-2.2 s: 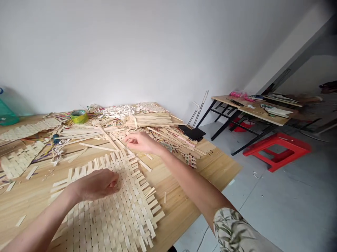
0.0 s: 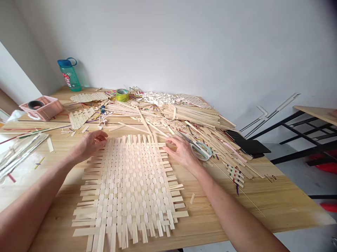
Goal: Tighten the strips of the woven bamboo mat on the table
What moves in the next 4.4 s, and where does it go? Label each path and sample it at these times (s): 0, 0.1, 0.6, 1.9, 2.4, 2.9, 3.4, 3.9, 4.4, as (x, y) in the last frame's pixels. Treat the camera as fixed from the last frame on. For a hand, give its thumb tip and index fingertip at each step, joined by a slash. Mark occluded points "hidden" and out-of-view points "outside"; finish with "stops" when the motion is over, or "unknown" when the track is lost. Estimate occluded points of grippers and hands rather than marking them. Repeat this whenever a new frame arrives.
left hand: (106, 140)/(107, 139) (108, 140)/(108, 139) (118, 147)/(121, 147) (117, 151)/(122, 148) (117, 151)/(120, 148) (119, 151)/(119, 149) (123, 152)/(123, 150) (124, 152)/(126, 150) (122, 150)/(127, 149)
right hand: (165, 147)/(165, 143) (164, 146)/(164, 141) (142, 148)/(140, 146) (143, 149)/(141, 147) (142, 150)/(135, 148) (143, 150)/(136, 148) (142, 150)/(131, 147) (143, 150)/(132, 146) (143, 151)/(133, 146)

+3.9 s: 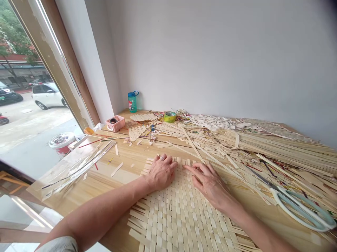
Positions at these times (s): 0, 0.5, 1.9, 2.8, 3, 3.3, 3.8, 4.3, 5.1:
large woven bamboo mat: (182, 210) (182, 210) (174, 202) (189, 220) (187, 218) (187, 217) (190, 222) (189, 224) (189, 225)
left hand: (173, 170)/(174, 168) (172, 167)/(176, 168) (166, 161)/(166, 154) (175, 164)/(180, 164) (175, 168)/(181, 168) (178, 168)/(185, 168) (179, 169)/(183, 171) stops
right hand: (194, 174)/(182, 166) (195, 175)/(184, 166) (221, 172)/(217, 169) (188, 183)/(190, 174) (187, 182)/(190, 171) (187, 181)/(191, 173) (186, 185)/(191, 176) stops

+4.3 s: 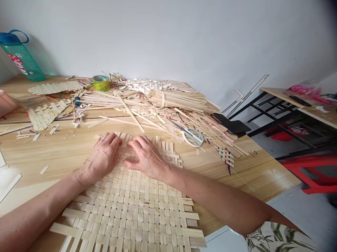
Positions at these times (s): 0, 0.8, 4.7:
large woven bamboo mat: (133, 195) (132, 196) (123, 174)
right hand: (124, 161)/(127, 150) (123, 162)/(128, 150) (202, 169)/(208, 176)

